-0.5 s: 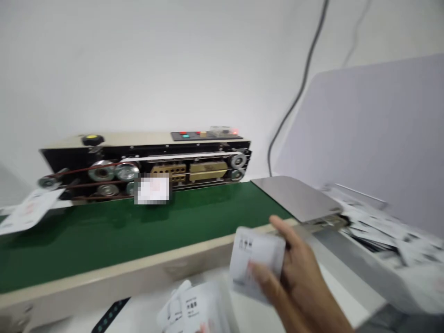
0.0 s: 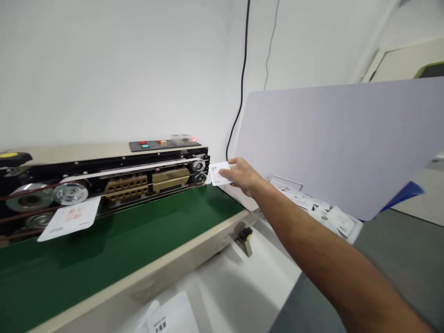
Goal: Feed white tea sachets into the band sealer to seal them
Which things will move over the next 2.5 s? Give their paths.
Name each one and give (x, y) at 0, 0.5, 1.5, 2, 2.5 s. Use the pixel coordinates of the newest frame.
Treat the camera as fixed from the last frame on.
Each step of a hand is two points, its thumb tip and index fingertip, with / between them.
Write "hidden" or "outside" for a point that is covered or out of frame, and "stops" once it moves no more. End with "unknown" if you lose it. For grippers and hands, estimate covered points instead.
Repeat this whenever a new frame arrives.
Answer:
white tea sachet: (221, 173) (197, 178) (172, 190) stops
white tea sachet: hidden hidden (236, 221) (214, 175) (194, 194)
right hand: (219, 169)/(223, 163) (202, 182)/(208, 172) (233, 216)/(232, 212) (211, 171)/(212, 173) (187, 260)/(195, 222)

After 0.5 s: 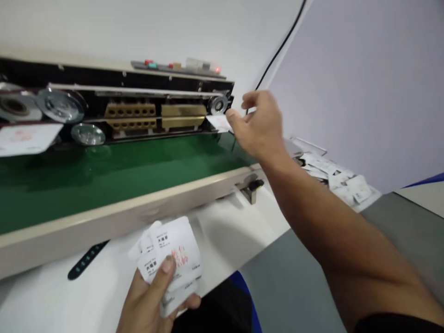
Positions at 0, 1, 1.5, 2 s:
white tea sachet: (221, 122) (192, 126) stops
white tea sachet: hidden (269, 167) (241, 122) (223, 127)
right hand: (228, 124)/(237, 113) (264, 163)/(260, 161) (238, 117)/(238, 120) (205, 197)/(220, 161)

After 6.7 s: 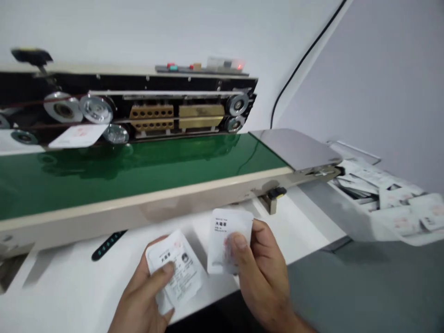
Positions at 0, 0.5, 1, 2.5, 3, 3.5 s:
white tea sachet: (230, 240) (280, 130) (236, 122) (178, 129) stops
white tea sachet: hidden hidden hidden (282, 162) (263, 121) (233, 120)
right hand: (236, 234)/(234, 229) (288, 125)/(289, 119) (246, 115)/(252, 116) (277, 155)/(275, 148) (265, 116)/(270, 112) (211, 190)/(228, 159)

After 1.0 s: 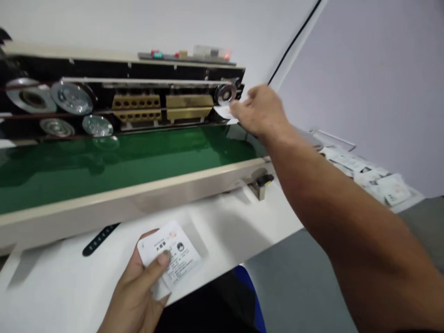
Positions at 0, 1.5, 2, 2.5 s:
white tea sachet: (226, 112) (167, 119) stops
white tea sachet: hidden (269, 148) (252, 110) (221, 107)
right hand: (236, 104)/(241, 106) (264, 142)/(263, 135) (254, 105)/(258, 102) (202, 178)/(218, 147)

